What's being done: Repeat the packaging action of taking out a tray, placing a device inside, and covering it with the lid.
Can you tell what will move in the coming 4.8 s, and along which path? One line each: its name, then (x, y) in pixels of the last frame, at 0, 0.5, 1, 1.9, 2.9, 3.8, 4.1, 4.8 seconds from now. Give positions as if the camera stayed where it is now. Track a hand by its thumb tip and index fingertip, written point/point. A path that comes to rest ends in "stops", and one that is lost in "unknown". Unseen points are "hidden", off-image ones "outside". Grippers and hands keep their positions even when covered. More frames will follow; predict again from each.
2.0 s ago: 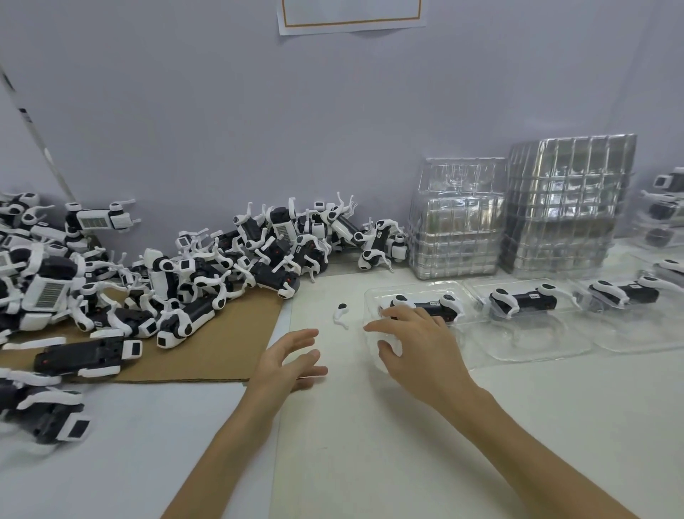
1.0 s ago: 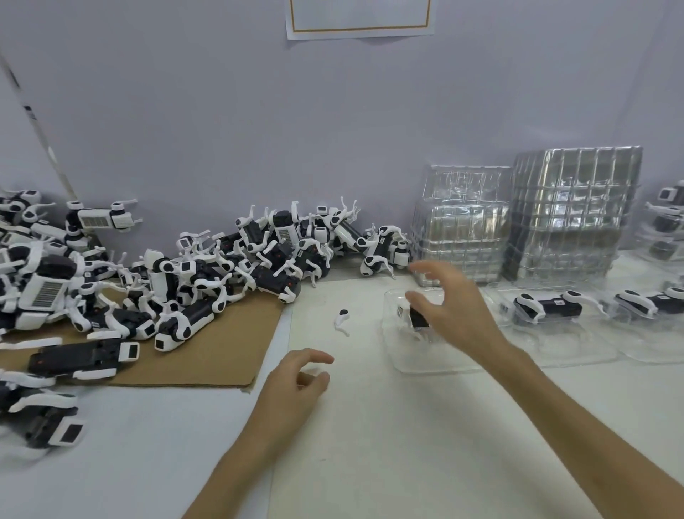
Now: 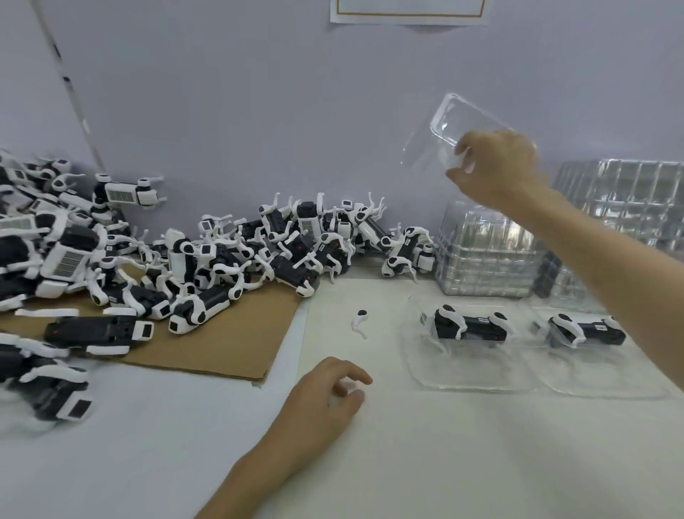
clear plastic tray: (465, 137) (350, 300) (362, 310) (340, 316) (334, 308) (324, 310) (318, 307) (266, 315)
clear plastic tray: (465, 134) (351, 295) (362, 304) (343, 310) (341, 305) (345, 309) (350, 301) (498, 244)
left hand: (361, 389)/(374, 385) (306, 321)/(335, 338) (341, 345)/(362, 343) (338, 351)/(325, 359) (338, 346)/(346, 337) (315, 321)/(337, 323) (311, 316)/(329, 318) (208, 301)/(224, 311)
right hand: (452, 167)/(459, 151) (347, 335)/(356, 317) (351, 344)/(357, 325) (345, 351)/(347, 341) (339, 365)/(346, 334) (359, 337)/(364, 305) (373, 327)/(375, 298) (490, 282)/(499, 262)

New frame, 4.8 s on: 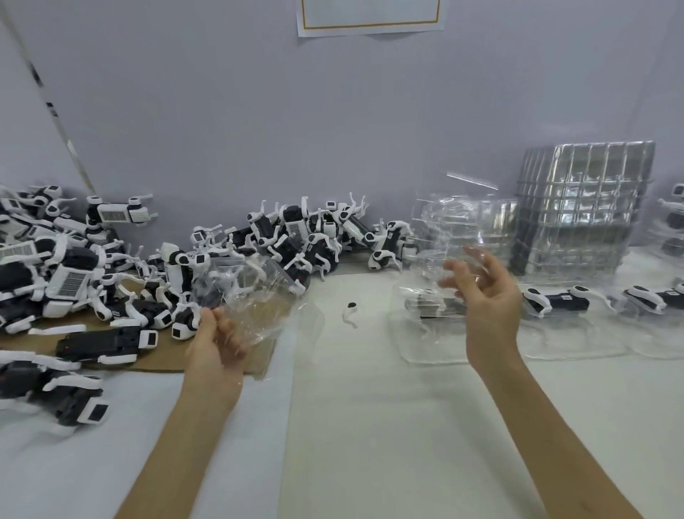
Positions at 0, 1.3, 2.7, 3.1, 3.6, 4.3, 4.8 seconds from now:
clear plastic tray: (260, 310) (317, 317) (345, 344) (312, 349) (322, 380) (327, 384) (327, 384)
clear plastic tray: (460, 230) (467, 185) stops
left hand: (207, 304)/(222, 312) (265, 301)/(287, 312) (287, 314)/(309, 311) (250, 324)/(257, 319) (282, 320)/(282, 307) (279, 336)/(286, 320) (279, 319)/(248, 296)
right hand: (458, 264)/(465, 246) (406, 252)/(403, 230) (350, 359)/(349, 346) (337, 371)/(330, 355) (340, 368)/(320, 365) (302, 288)/(309, 289) (301, 246)/(296, 259)

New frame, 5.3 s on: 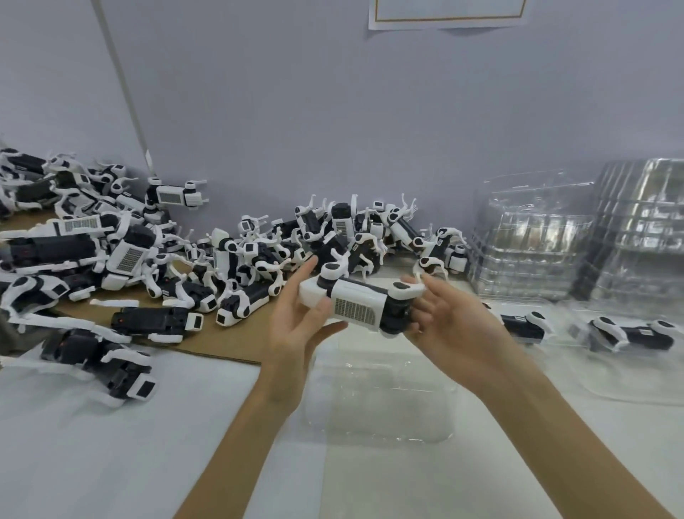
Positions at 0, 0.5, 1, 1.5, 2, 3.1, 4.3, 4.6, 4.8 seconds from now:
clear plastic tray: (381, 396) (381, 396) (381, 396) (386, 389) (389, 392) (394, 366) (393, 325) (396, 328) (398, 329)
black and white robot dog: (360, 302) (351, 296) (401, 304) (385, 344) (385, 350) (388, 340) (384, 317) stops
left hand: (328, 297)/(317, 260) (319, 293)/(317, 297) (295, 299)/(310, 304) (330, 330)/(346, 314) (334, 332)/(353, 327) (368, 340)/(341, 288) (374, 347)/(344, 292) (373, 344)/(328, 287) (375, 345)/(333, 287)
right hand: (414, 276)/(396, 279) (390, 340)/(396, 279) (426, 309)/(431, 294) (405, 333)/(409, 338) (403, 341)/(409, 340) (405, 339)/(410, 333) (418, 317)/(437, 281) (412, 320)/(453, 273) (417, 317)/(448, 277)

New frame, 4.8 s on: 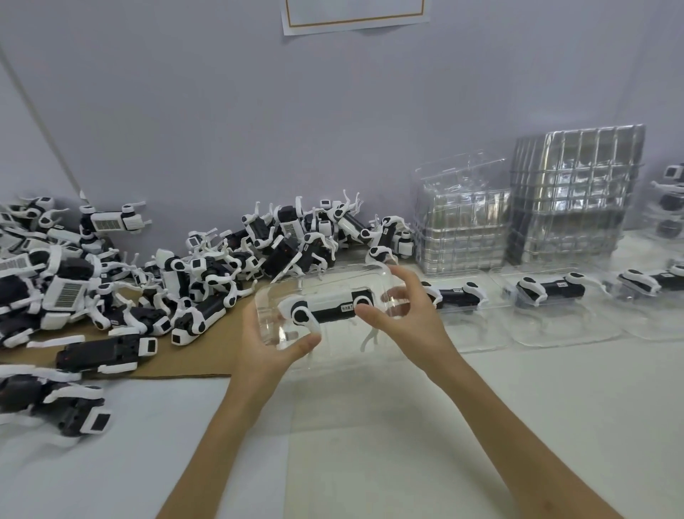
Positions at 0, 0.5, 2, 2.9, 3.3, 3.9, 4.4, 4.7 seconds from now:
clear plastic tray: (331, 318) (320, 342) (314, 332) (358, 324) (379, 319) (415, 310) (430, 304) (412, 303)
black and white robot dog: (330, 308) (323, 333) (314, 319) (356, 309) (375, 307) (415, 298) (429, 293) (406, 294)
left hand: (319, 336)/(278, 289) (287, 322)/(278, 303) (292, 321)/(276, 295) (321, 341)/(308, 306) (340, 336)/(324, 306) (308, 327)/(312, 308) (310, 329)/(315, 311) (362, 382)/(366, 352)
right hand: (355, 304)/(381, 263) (363, 307)/(375, 276) (312, 379)/(307, 360) (356, 337)/(342, 314) (357, 336)/(344, 298) (379, 326)/(355, 311) (394, 319)/(372, 304) (394, 290)/(382, 262)

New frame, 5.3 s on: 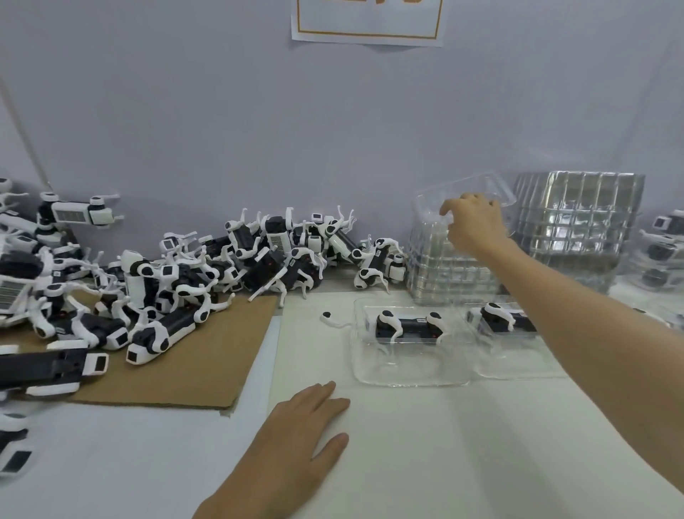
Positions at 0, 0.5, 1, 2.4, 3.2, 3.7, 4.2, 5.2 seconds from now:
clear plastic tray: (463, 201) (418, 218) (331, 331) (357, 406) (298, 478) (302, 462) (308, 448) (314, 443)
black and white robot dog: (165, 335) (165, 335) (165, 335) (165, 335) (165, 335) (169, 329) (234, 320) (381, 328)
left hand: (345, 427)/(352, 388) (309, 361)/(325, 358) (314, 376)/(279, 328) (271, 346)/(296, 325) (153, 332)/(110, 318) (163, 325)/(158, 313) (215, 277)/(227, 285) (258, 333)/(270, 309)
right hand: (459, 225)/(446, 208) (412, 256)/(395, 242) (360, 394)/(321, 384) (397, 357)/(377, 339) (353, 386)/(339, 379) (355, 380)/(344, 375) (362, 375)/(353, 366) (402, 353)/(409, 311)

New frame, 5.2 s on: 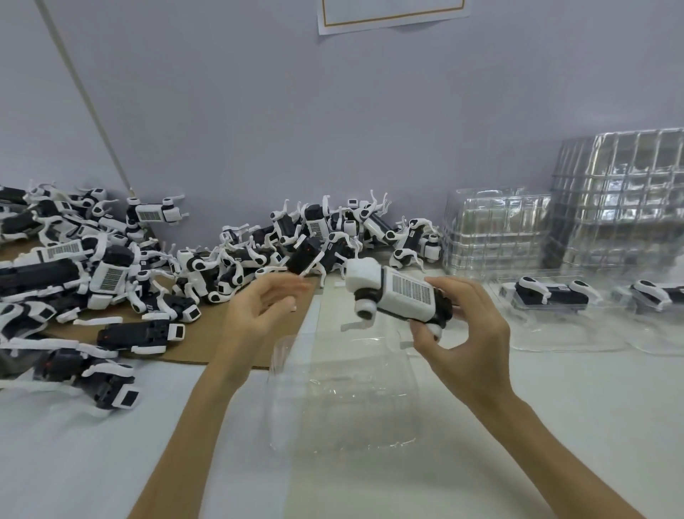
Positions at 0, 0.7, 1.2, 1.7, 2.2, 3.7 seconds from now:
clear plastic tray: (344, 394) (360, 393) (367, 400) (371, 397) (369, 399) (384, 400)
black and white robot dog: (398, 296) (369, 314) (365, 341) (369, 337) (368, 355) (378, 367)
left hand: (295, 303)/(305, 283) (311, 337)/(333, 332) (313, 340)/(328, 337) (316, 337)/(335, 342) (320, 337)/(337, 345) (342, 357)/(346, 339)
right hand: (419, 319)/(426, 282) (395, 318)/(393, 304) (397, 321)/(387, 327) (393, 318)/(390, 328) (383, 350)/(376, 332) (416, 342)/(420, 335)

